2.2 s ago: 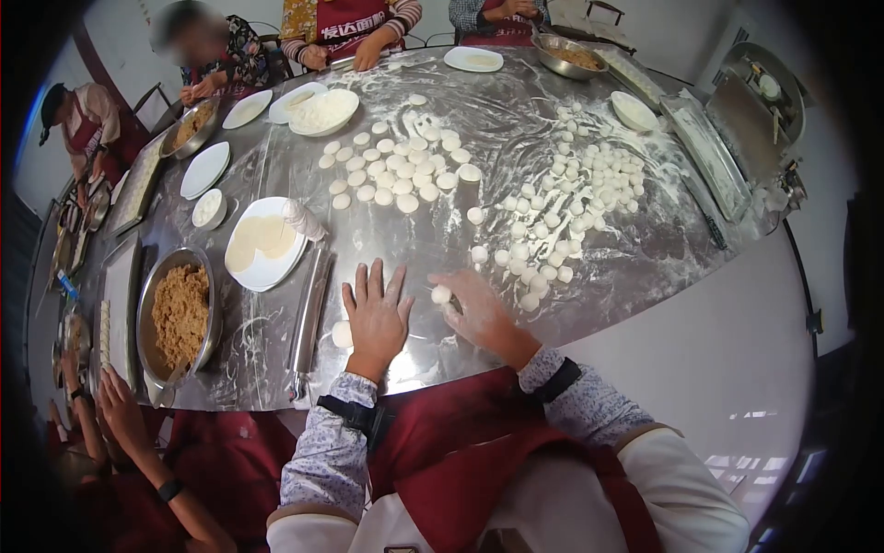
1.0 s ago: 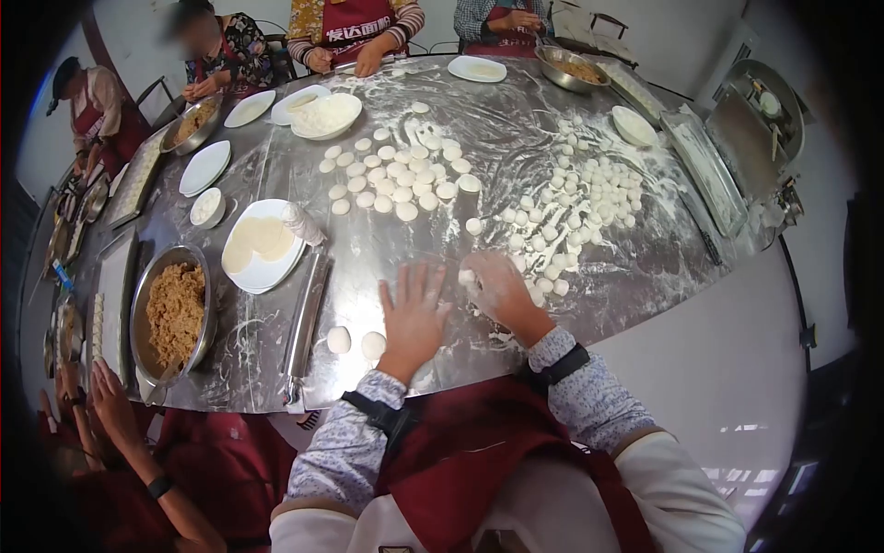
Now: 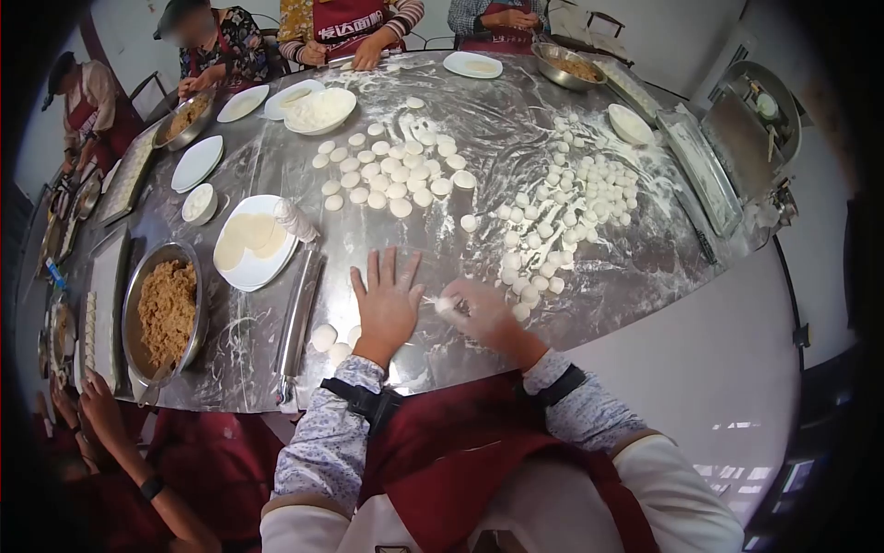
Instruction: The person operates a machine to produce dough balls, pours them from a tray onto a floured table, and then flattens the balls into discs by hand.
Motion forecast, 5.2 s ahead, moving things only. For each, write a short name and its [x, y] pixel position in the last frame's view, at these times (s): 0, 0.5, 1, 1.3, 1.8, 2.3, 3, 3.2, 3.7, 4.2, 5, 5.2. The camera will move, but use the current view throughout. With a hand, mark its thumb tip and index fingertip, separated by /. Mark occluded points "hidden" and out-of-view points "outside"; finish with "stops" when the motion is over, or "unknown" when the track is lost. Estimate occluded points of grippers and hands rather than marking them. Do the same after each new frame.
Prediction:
white dough piece: [407, 306] [373, 323] stops
white dough piece: [445, 304] [425, 313] [404, 322] [392, 328] stops
white dough piece: [470, 223] [469, 222] [448, 313] [438, 312] [422, 311] [404, 310] stops
white dough piece: hidden hidden hidden hidden [518, 311] [529, 316] [495, 321] [487, 320] hidden hidden hidden [426, 323]
white dough piece: hidden hidden hidden hidden [536, 307] [542, 319] [511, 324] [504, 323] [522, 328] [511, 332] [486, 330] [477, 330]
left hand: [423, 288]/[418, 252] [474, 286]/[465, 247] [434, 286]/[425, 246] [484, 284]/[482, 245] [457, 299]/[456, 267] [481, 329]/[476, 311] [468, 306]/[471, 272] [491, 333]/[494, 310] [483, 319]/[473, 282] [474, 301]/[474, 262] [485, 279]/[486, 239] [527, 301]/[533, 261]
right hand: [447, 308]/[449, 297] [478, 224]/[471, 209] [448, 320]/[450, 302] [514, 299]/[520, 276] [532, 318]/[536, 294] [530, 327]/[537, 308] [503, 332]/[507, 313] [499, 330]/[500, 315] [519, 334]/[522, 322] [509, 341]/[513, 324] [507, 331]/[507, 323] [529, 321]/[529, 308]

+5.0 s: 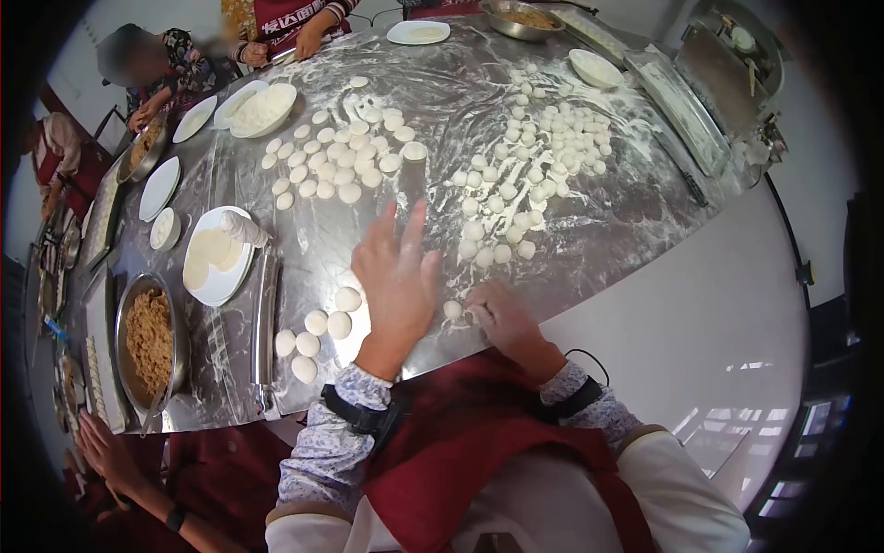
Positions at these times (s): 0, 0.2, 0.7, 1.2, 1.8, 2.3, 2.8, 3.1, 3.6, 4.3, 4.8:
white dough piece: [452, 310] [441, 312] [409, 318] hidden hidden hidden hidden hidden hidden hidden hidden
white dough piece: hidden hidden hidden hidden hidden hidden [431, 272] [398, 286] [355, 330] [325, 303] [305, 284]
white dough piece: hidden hidden hidden hidden hidden hidden hidden [431, 276] [402, 317] [369, 332] [358, 314]
left hand: [434, 257]/[426, 215] [492, 273]/[491, 229] [362, 357]/[313, 316] [356, 274]/[333, 231] [347, 363]/[324, 328] [342, 360]/[320, 326] [413, 281]/[405, 251] [405, 287]/[399, 274] [366, 337]/[353, 320] [341, 299]/[319, 259] [389, 301]/[364, 258]
right hand: [475, 308]/[474, 300] [498, 294]/[496, 280] [433, 341]/[410, 306] [385, 262]/[359, 220] [372, 150]/[366, 127] [425, 255]/[420, 209] [464, 268]/[452, 249] [446, 286]/[431, 268] [409, 326]/[402, 308] [376, 342]/[368, 323] [391, 259]/[379, 242]

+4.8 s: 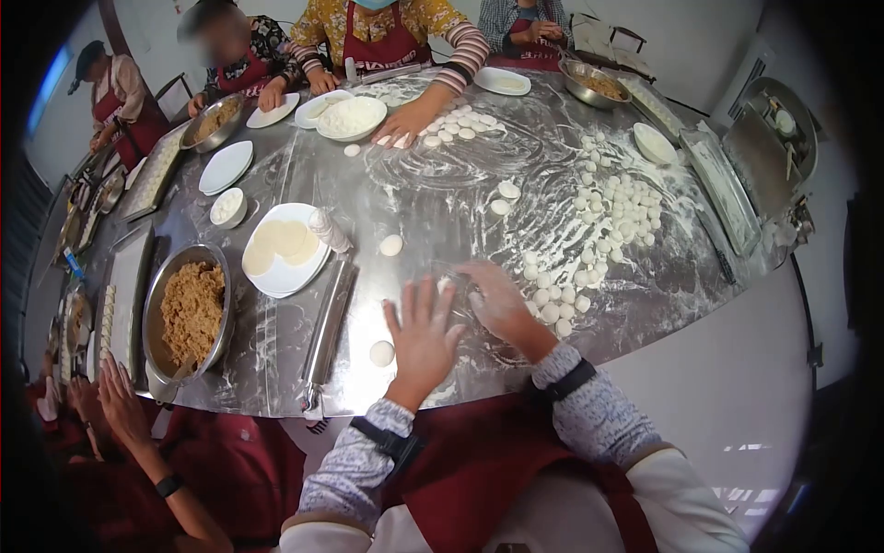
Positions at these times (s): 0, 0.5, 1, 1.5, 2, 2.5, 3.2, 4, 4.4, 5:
white dough piece: [433, 335] [426, 318] [420, 300] stops
white dough piece: [445, 285] [468, 344] [444, 349] [415, 355] [380, 361] stops
white dough piece: hidden hidden hidden [487, 351] [447, 360] [403, 368] stops
white dough piece: hidden hidden hidden hidden [563, 305] hidden hidden [433, 346] stops
white dough piece: hidden hidden hidden hidden hidden hidden [522, 353] hidden hidden [465, 331]
white dough piece: hidden hidden hidden hidden hidden hidden hidden [565, 331] [492, 345] hidden
left hand: [460, 329]/[448, 285] [431, 310]/[426, 272] [514, 322]/[515, 283] [431, 317]/[427, 279] [505, 322]/[507, 286] [505, 311]/[510, 266] unknown
right hand: [470, 291]/[462, 273] [469, 350]/[466, 338] [538, 327]/[534, 308] [475, 346]/[476, 337] [537, 306]/[539, 290] [522, 333]/[529, 312] [495, 350]/[498, 331] [553, 339]/[558, 323] [490, 350]/[497, 332] [509, 347]/[516, 335]

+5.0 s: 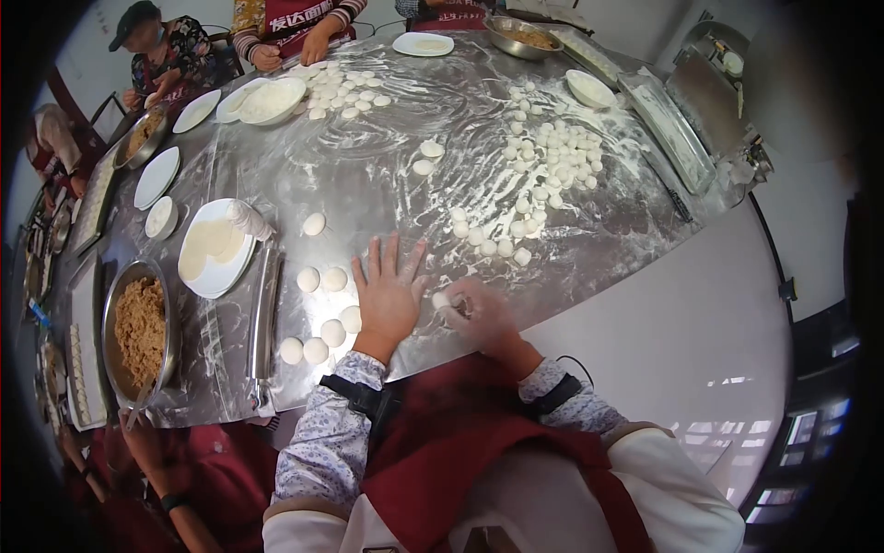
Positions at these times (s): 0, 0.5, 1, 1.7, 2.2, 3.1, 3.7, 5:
white dough piece: [441, 300] [433, 311] [397, 313] [346, 315] stops
white dough piece: hidden hidden [519, 267] hidden hidden [370, 316] stops
white dough piece: hidden hidden hidden [504, 249] [435, 314] [393, 324] stops
left hand: [424, 280]/[422, 243] [437, 242]/[435, 195] [453, 279]/[455, 240] [488, 280]/[488, 238] [433, 265]/[429, 221] [480, 266]/[477, 220] [445, 271]/[438, 228] [424, 338]/[415, 300]
right hand: [446, 311]/[451, 298] [436, 321]/[435, 299] [514, 271]/[518, 258] [505, 253]/[509, 237] [442, 313]/[444, 297] [488, 275]/[492, 261] [466, 290]/[467, 282] [495, 280]/[494, 266]

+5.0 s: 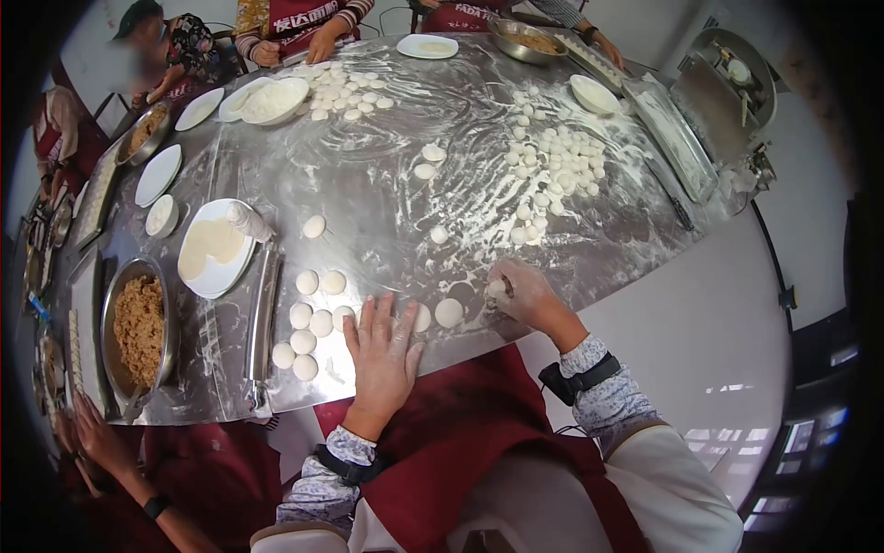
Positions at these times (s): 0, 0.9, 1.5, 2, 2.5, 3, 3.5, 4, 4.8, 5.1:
white dough piece: [449, 312] [449, 312] [449, 312] [449, 312] [449, 312] [423, 284] hidden hidden hidden hidden
white dough piece: [439, 234] [433, 236] hidden hidden [448, 273] hidden hidden hidden hidden hidden
left hand: [422, 344]/[413, 306] [344, 354]/[322, 317] [338, 352]/[315, 317] [333, 344]/[307, 311] [365, 363]/[309, 322] [321, 325]/[296, 287] [325, 365]/[299, 331] [327, 366]/[302, 332] stops
right hand: [495, 287]/[493, 273] [445, 249]/[428, 222] [417, 250]/[414, 214] [393, 269]/[383, 230] [470, 334]/[475, 269] [435, 318]/[422, 262] [388, 243]/[359, 221] [366, 190]/[345, 164] [539, 202]/[548, 173] [473, 246]/[478, 214]

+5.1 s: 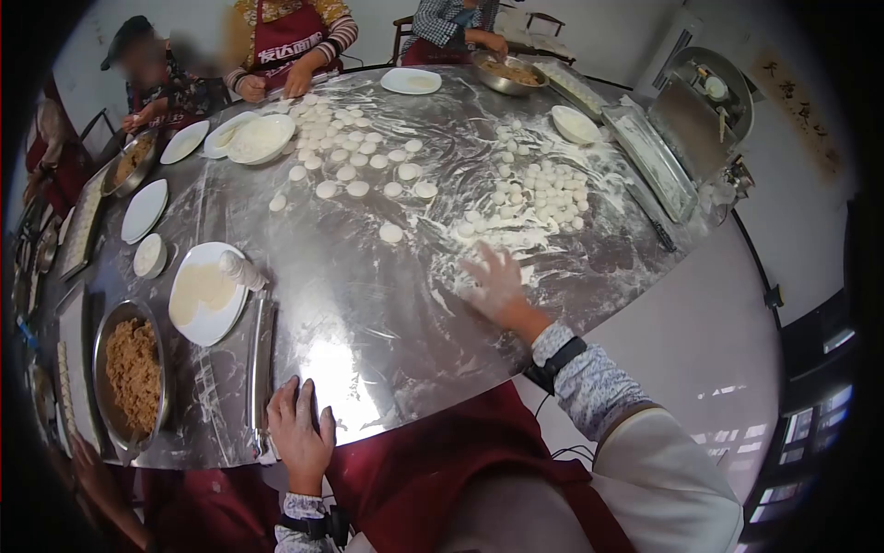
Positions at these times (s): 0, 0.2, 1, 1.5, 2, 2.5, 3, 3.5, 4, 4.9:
white dough piece: hidden hidden [392, 373] [370, 383] [347, 393] [324, 403] stops
white dough piece: hidden [359, 271] [359, 271] [359, 271] [377, 347] hidden hidden hidden [354, 413] [354, 413]
white dough piece: hidden hidden hidden hidden hidden [463, 293] [415, 357] [406, 360] [391, 365] [364, 374]
left hand: [324, 411]/[306, 384] [322, 413]/[308, 384] [325, 408]/[310, 380] [426, 344]/[407, 305] [351, 356]/[332, 322] [435, 323]/[426, 285] [394, 346]/[381, 315] [388, 344]/[378, 313] [447, 332]/[443, 295] [456, 333]/[455, 298]
right hand: [464, 289]/[467, 256] [431, 344]/[415, 313] [394, 376]/[390, 359] [425, 294]/[416, 274] [380, 347]/[375, 329] [464, 304]/[465, 286] [416, 364]/[418, 347] [409, 372]/[401, 355] [468, 323]/[463, 308] [479, 323]/[480, 306]

